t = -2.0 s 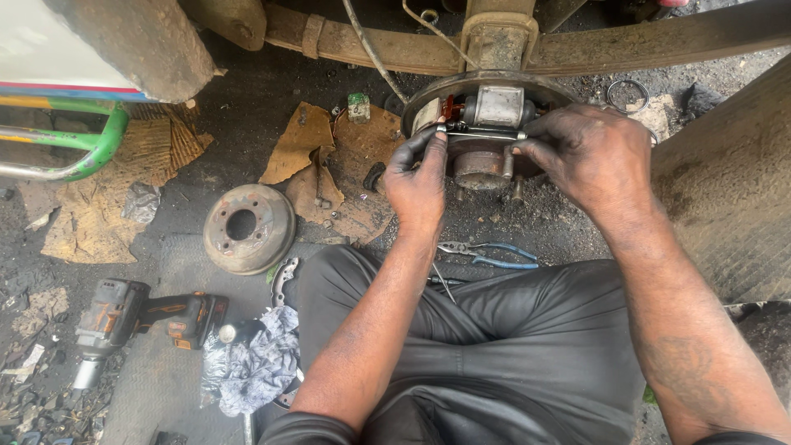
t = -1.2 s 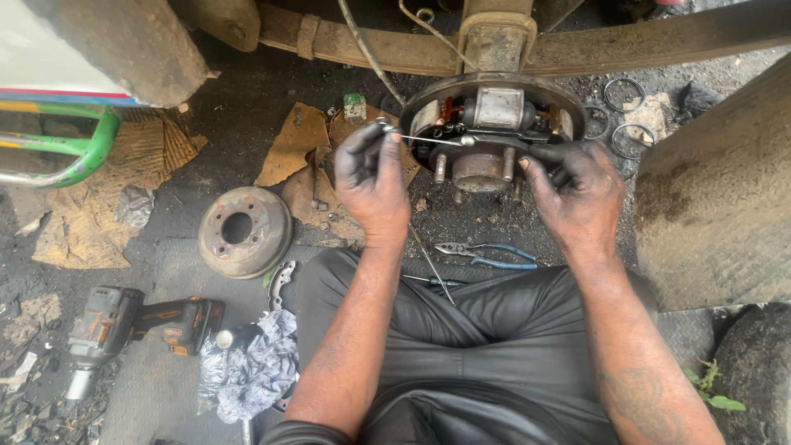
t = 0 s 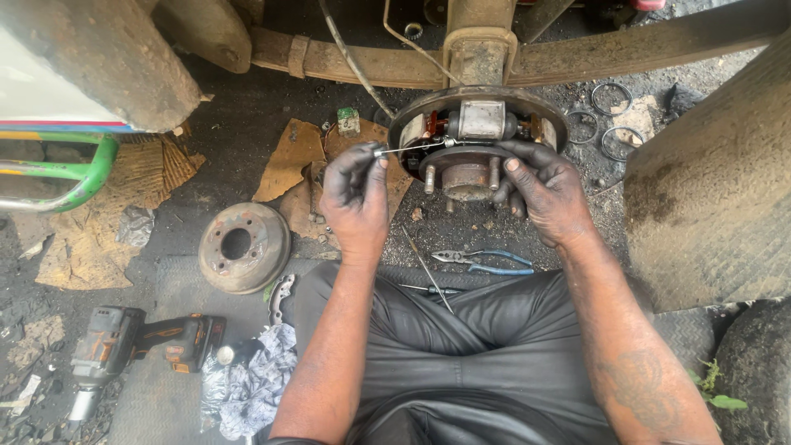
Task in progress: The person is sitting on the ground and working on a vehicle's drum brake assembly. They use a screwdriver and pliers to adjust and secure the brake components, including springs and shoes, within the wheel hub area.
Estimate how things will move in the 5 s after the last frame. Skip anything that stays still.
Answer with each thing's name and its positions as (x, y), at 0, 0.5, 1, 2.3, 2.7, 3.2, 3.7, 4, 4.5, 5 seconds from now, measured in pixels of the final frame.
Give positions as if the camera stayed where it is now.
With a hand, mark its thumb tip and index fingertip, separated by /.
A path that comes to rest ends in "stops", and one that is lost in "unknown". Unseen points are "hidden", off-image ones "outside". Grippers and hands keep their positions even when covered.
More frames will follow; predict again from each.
thin metal brake return spring: (415, 147) (440, 147) (451, 147) (465, 148) (466, 146) (467, 143) (478, 148) stops
left hand: (386, 167)/(374, 160) (401, 155)/(389, 142) (407, 159)/(402, 147) (420, 155)/(417, 150) (416, 151)/(415, 154) (419, 151)/(419, 155) (434, 146)/(430, 148) (438, 147)/(432, 148) (431, 147)/(426, 150) (439, 150)/(429, 157)
right hand: (508, 163)/(500, 145) (511, 160)/(500, 147) (510, 158)/(505, 145) (516, 148)/(510, 151) (518, 145)/(509, 153) (518, 144)/(508, 153) (525, 154)/(522, 156) (526, 153)/(523, 155) (479, 175)/(514, 151) (489, 176)/(524, 154)

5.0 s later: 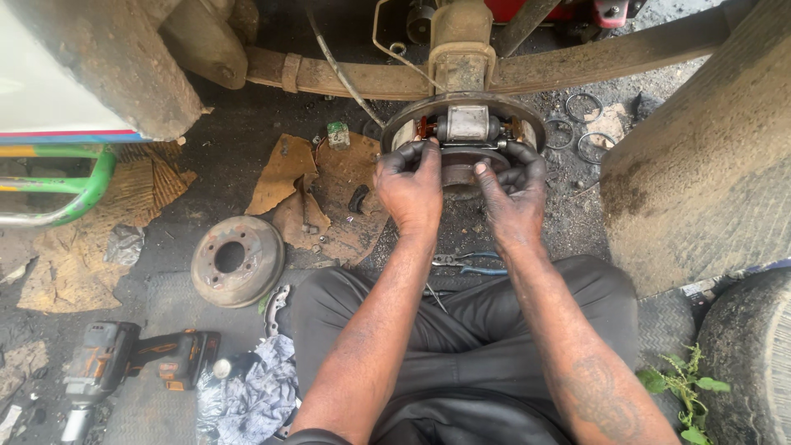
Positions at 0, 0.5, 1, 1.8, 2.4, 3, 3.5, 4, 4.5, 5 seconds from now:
left hand: (432, 146)/(422, 154) (427, 145)/(416, 151) (426, 148)/(417, 154) (421, 153)/(419, 155) (429, 148)/(421, 154) (431, 148)/(420, 152) (422, 150)/(419, 149) (439, 161)/(430, 155) (425, 163)/(416, 155) (419, 156)/(411, 153)
right hand: (479, 169)/(510, 149) (488, 173)/(507, 160) (499, 165)/(506, 153) (504, 146)/(503, 150) (500, 153)/(504, 147) (497, 152)/(502, 148) (489, 151)/(501, 144) (516, 151)/(519, 154) (496, 139)/(496, 153) (492, 139)/(497, 152)

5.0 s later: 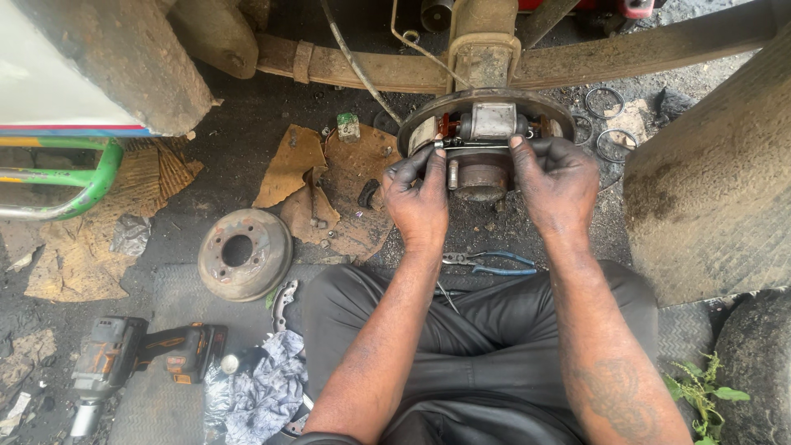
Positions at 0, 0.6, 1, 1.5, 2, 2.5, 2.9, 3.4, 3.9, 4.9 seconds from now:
thin metal brake return spring: (477, 147) (483, 143) (482, 142) (478, 145) (482, 149) (477, 154) (484, 155) (495, 163) (495, 165) (486, 163)
left hand: (440, 156)/(432, 153) (442, 144)/(438, 147) (438, 147)/(439, 146) (430, 152)/(429, 149) (433, 154)/(434, 148) (436, 162)/(433, 153) (449, 186)/(444, 161) (452, 194)/(450, 169) (447, 194)/(448, 173) (437, 184)/(436, 167)
right hand: (517, 141)/(521, 154) (522, 140)/(527, 142) (524, 145)/(524, 146) (525, 143)/(519, 154) (530, 146)/(524, 158) (518, 154)/(520, 150) (527, 155)/(527, 152) (544, 168)/(544, 166) (548, 175)/(550, 156) (547, 163)/(560, 162)

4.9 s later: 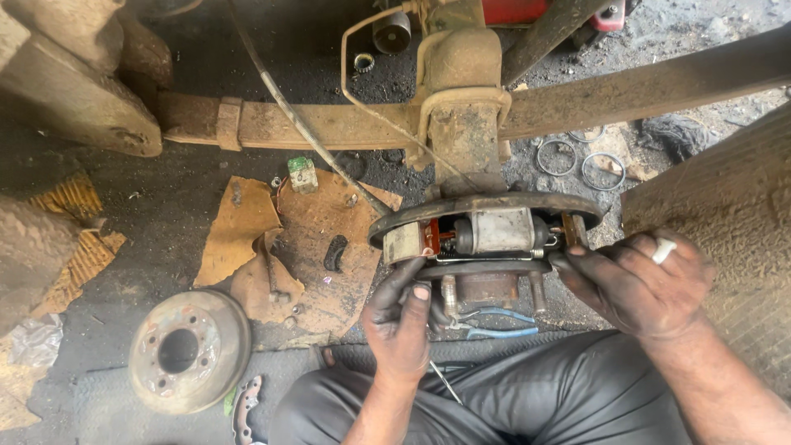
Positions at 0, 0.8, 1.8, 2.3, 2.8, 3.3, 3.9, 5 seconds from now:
thin metal brake return spring: (487, 258) (488, 247) (474, 212) (459, 217) (435, 254) (391, 291) (374, 285) (382, 272)
left hand: (426, 291)/(420, 260) (440, 283)/(422, 246) (426, 282)/(421, 246) (430, 280)/(422, 239) (415, 273)/(415, 245) (391, 275)/(386, 261) (358, 299)/(354, 289) (359, 296)/(323, 272)
right hand: (567, 259)/(586, 260) (548, 248)/(547, 242) (520, 270)/(538, 258) (465, 219)/(484, 190) (442, 268)/(435, 253) (393, 300)/(412, 283) (484, 311)/(518, 284) (509, 289)/(533, 272)

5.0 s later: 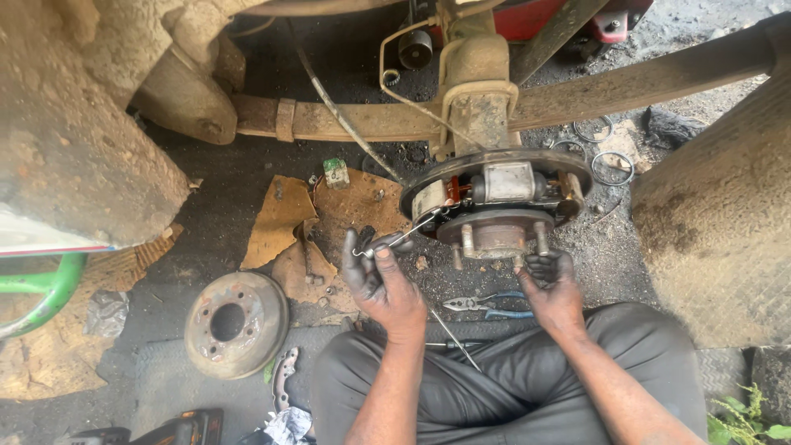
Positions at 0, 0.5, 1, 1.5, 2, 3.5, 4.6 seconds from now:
thin metal brake return spring: (403, 235) (401, 233) (396, 233) hidden hidden (474, 206) (487, 204)
left hand: (384, 253)/(355, 235) (383, 252)/(374, 240) (391, 255)/(354, 243) (506, 238)/(533, 219) (513, 236)/(537, 216) (516, 270)/(517, 214) outside
right hand: (517, 271)/(539, 255) (511, 273)/(531, 252) (508, 279)/(526, 254) (503, 282)/(521, 257) (515, 272)/(522, 261) (543, 231)/(550, 205) (444, 340)/(453, 322)

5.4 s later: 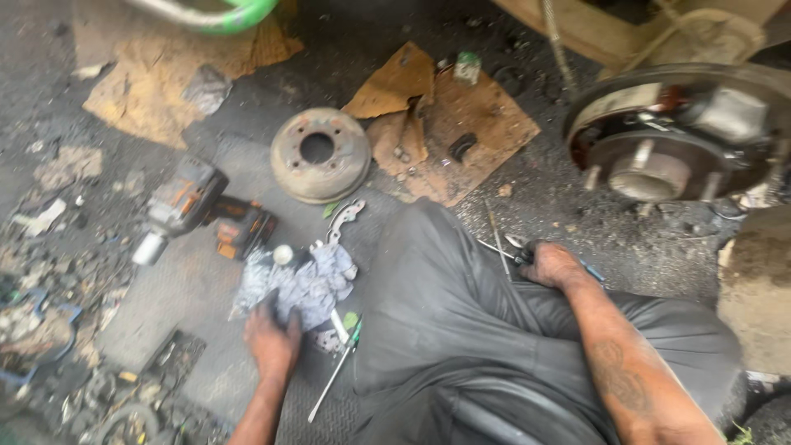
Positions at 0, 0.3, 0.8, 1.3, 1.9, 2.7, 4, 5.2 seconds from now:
thin metal brake return spring: (686, 138) (686, 138) (686, 138) (686, 138) (708, 128) (720, 137) (732, 134) (732, 134)
screwdriver with green and black handle: (513, 256) (577, 246) (643, 278) outside (786, 128) (761, 151) outside (737, 265)
left hand: (296, 311)/(274, 291) (313, 296)/(291, 274) (621, 319)/(633, 275) (761, 166)/(779, 147) (735, 144)/(737, 114) (724, 167)/(722, 148) outside (697, 286)/(692, 244)
right hand: (523, 272)/(527, 256) (579, 259)/(578, 228) (601, 289)/(593, 269) (733, 187)/(745, 159) (713, 185)/(729, 155) (759, 175)/(778, 167) (768, 181)/outside (695, 226)/(702, 225)

